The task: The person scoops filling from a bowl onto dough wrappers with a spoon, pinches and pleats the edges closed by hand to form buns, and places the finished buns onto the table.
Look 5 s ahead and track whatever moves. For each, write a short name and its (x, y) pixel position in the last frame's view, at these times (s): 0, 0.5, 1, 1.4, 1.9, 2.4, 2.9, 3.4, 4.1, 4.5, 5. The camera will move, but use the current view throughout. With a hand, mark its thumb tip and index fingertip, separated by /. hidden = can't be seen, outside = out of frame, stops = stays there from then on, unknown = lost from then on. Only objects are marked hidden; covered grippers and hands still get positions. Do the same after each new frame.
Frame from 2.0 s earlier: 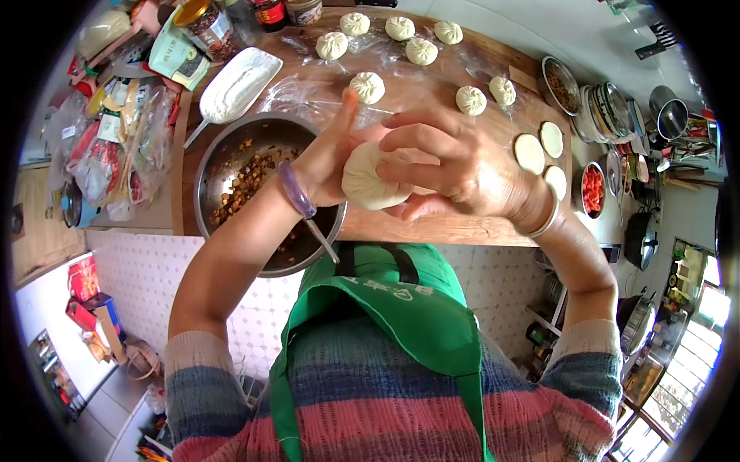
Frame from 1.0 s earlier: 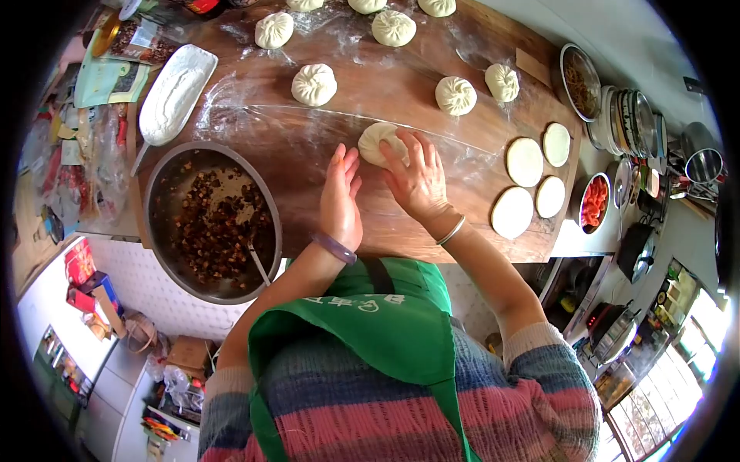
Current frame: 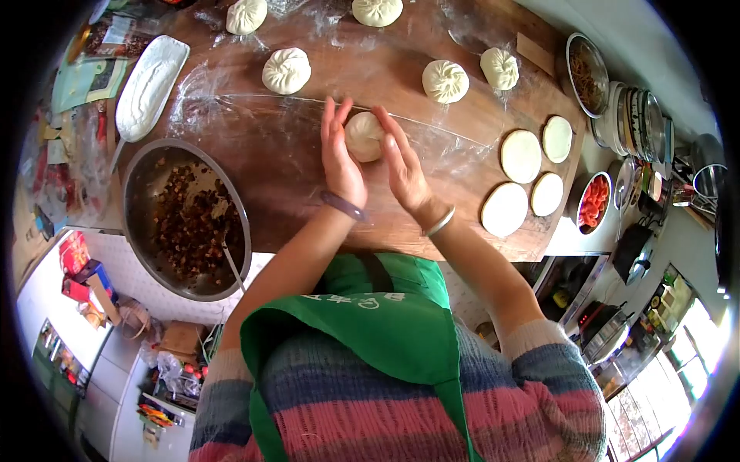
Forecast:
pleated dough bun: (364, 136) (371, 140) (426, 147) (466, 150) stops
round dough wrapper / bun: (520, 156) (520, 156) (520, 156) (520, 156) (392, 184) (239, 232) (136, 288) (157, 265) (159, 263) (159, 261) (143, 276)
metal spoon: (230, 261) (230, 261) (230, 261) (230, 261) (230, 261) (233, 267) (236, 273) (188, 203) (222, 236) (194, 234) (187, 230)
left hand: (332, 124)/(329, 100) (316, 117)/(315, 92) (319, 133)/(316, 112) (339, 146)/(340, 120) (328, 180)/(351, 144) (119, 297)/(133, 273) (102, 316)/(106, 280) (115, 296)/(121, 260) (116, 293)/(120, 260) (115, 295)/(121, 262) (102, 308)/(113, 272)
right hand: (388, 137)/(380, 111) (384, 147)/(397, 111) (414, 162)/(421, 133) (530, 157)/(548, 155) (535, 168)/(547, 167) (171, 325)/(156, 307) (232, 276)/(225, 274) (168, 202)/(166, 196) (209, 239)/(212, 233) (179, 236)/(183, 234) (174, 231)/(177, 233)

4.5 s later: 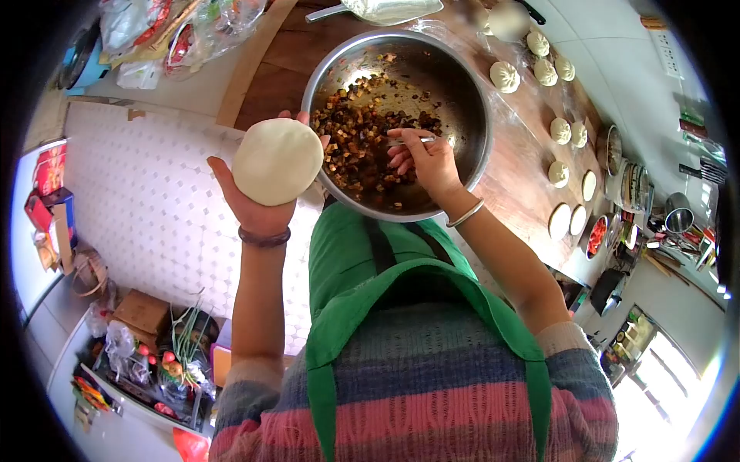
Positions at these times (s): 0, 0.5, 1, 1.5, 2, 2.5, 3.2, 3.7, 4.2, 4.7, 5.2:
round dough wrapper / bun: (277, 162) (260, 164) (343, 121) (408, 105) (345, 105) (285, 123) (289, 120) (390, 89) (402, 88) (400, 85) (337, 78)
metal spoon: (398, 142) (412, 133) (495, 116) (490, 135) (504, 112) (398, 135) (444, 124) (494, 126) (526, 128) (516, 140) (482, 176)
left hand: (207, 161)/(274, 113) (184, 161)/(264, 114) (290, 91)/(357, 78) (375, 66)/(440, 57) (288, 74)/(358, 46) (215, 118)/(266, 72) (221, 106)/(299, 69) (360, 55)/(410, 42) (382, 51)/(428, 39) (381, 44)/(420, 35) (303, 41)/(355, 23)
right hand: (405, 132)/(390, 136) (427, 122)/(406, 127) (515, 109)/(488, 107) (474, 187)/(482, 160) (529, 120)/(509, 109) (415, 129)/(397, 130) (468, 114)/(445, 116) (459, 170)/(474, 141) (483, 188)/(502, 159) (482, 196)/(496, 170) (473, 201)/(473, 183)

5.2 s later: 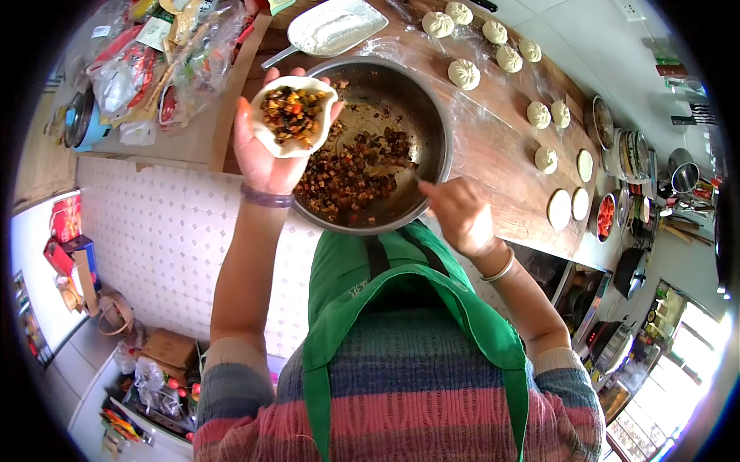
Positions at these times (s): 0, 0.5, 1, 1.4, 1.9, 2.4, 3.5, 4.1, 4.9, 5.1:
round dough wrapper / bun: (293, 115) (303, 119) (382, 146) (398, 158) (401, 163) (405, 165) (406, 162) (414, 160) stops
metal spoon: (414, 174) (409, 185) (428, 200) stops
left hand: (238, 99)/(276, 71) (247, 102)/(295, 68) (325, 98)/(383, 85) (349, 101)/(412, 95) (359, 104)/(421, 105) (379, 102)/(430, 112) (427, 147)/(431, 145) (435, 145)/(440, 144) (441, 142)/(442, 142) (437, 148)/(437, 151)
right hand: (432, 202)/(427, 184) (413, 233)/(415, 203) (438, 182)/(447, 162) (439, 170)/(447, 157) (445, 166)/(442, 154) (445, 164)/(444, 154) (448, 169)/(446, 156) (452, 170)/(453, 159) (450, 164)/(451, 152) (448, 165)/(450, 153)

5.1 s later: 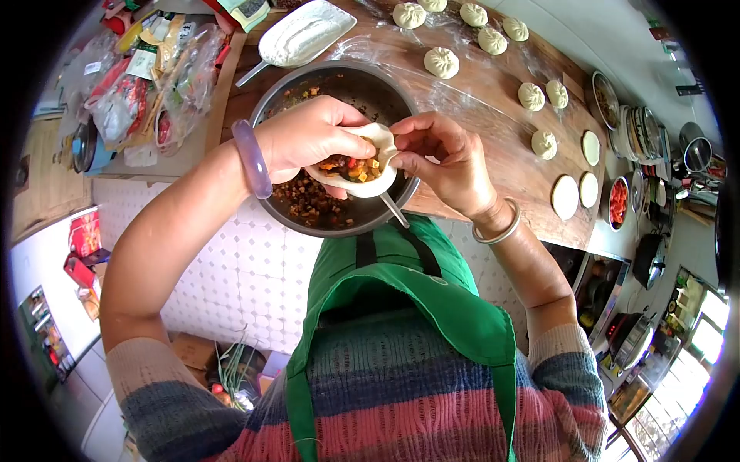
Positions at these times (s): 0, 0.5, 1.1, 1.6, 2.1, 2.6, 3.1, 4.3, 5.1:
round dough wrapper / bun: (355, 161) (366, 147) (371, 163) (377, 148) (381, 134) (389, 138) (393, 130) (404, 130) (410, 129)
left hand: (375, 147)/(384, 149) (379, 125)/(389, 123) (389, 144)/(398, 146) (364, 85)/(387, 117) (388, 128)/(392, 111) (402, 140)/(404, 122) (401, 116)/(412, 109) (408, 106)/(426, 106) (413, 120)/(428, 109)
right hand: (395, 162)/(395, 149) (404, 154)/(407, 141) (404, 159)/(403, 147) (412, 149)/(414, 142) (409, 146)/(414, 138) (416, 152)/(421, 142) (420, 148)/(425, 139) (426, 145)/(432, 134) (429, 133)/(435, 125)

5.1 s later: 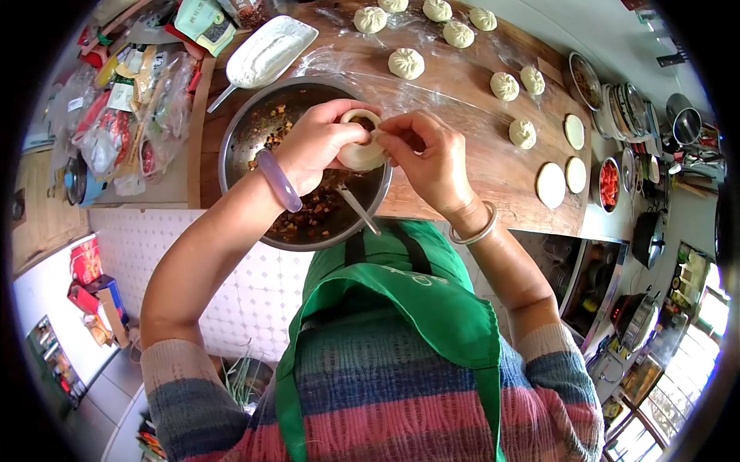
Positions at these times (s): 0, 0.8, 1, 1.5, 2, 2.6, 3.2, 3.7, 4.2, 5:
round dough wrapper / bun: (362, 140) (365, 139) (359, 125) (355, 143) (343, 128) (349, 134) (349, 145) (313, 132) (307, 176) (485, 180)
left hand: (364, 130)/(380, 116) (336, 75)/(382, 106) (292, 78)/(372, 83) (309, 69)/(377, 93) (276, 75)/(366, 83) (278, 72)/(377, 87) (260, 77)/(367, 57) (229, 177)/(257, 60) (253, 89)/(350, 111) (444, 121)/(491, 136)
right hand: (382, 141)/(387, 132) (386, 134)/(390, 123) (384, 121)/(386, 112) (380, 132)/(381, 121) (373, 135)/(379, 120) (389, 137)/(393, 125) (391, 127)/(388, 121) (363, 118)/(357, 117) (334, 179)/(325, 165) (500, 211)/(499, 181)

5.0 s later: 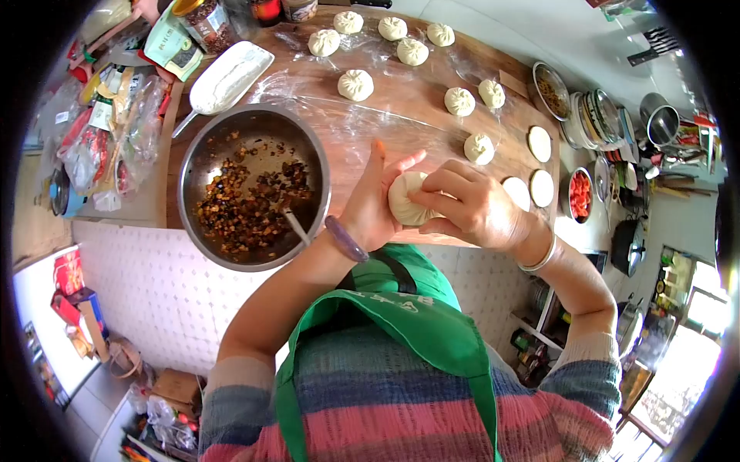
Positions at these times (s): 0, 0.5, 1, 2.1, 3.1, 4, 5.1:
round dough wrapper / bun: (412, 199) (404, 135) (403, 136) (396, 138) (289, 75) (294, 94) (294, 94)
flat round dough wrapper: (539, 143) (539, 143) (539, 143) (539, 143) (539, 143) (536, 144) (226, 262)
left hand: (368, 142)/(426, 153) (364, 115)/(381, 105) (378, 130)/(372, 118) (363, 134)/(350, 122) (367, 166)/(341, 153) (385, 174)/(369, 154) (168, 269)/(201, 214)
right hand: (426, 230)/(420, 199) (416, 152)/(412, 132) (420, 147)/(415, 123) (407, 139)/(409, 116) (289, 87)/(281, 63) (544, 148)/(553, 153) (325, 228)/(300, 220)

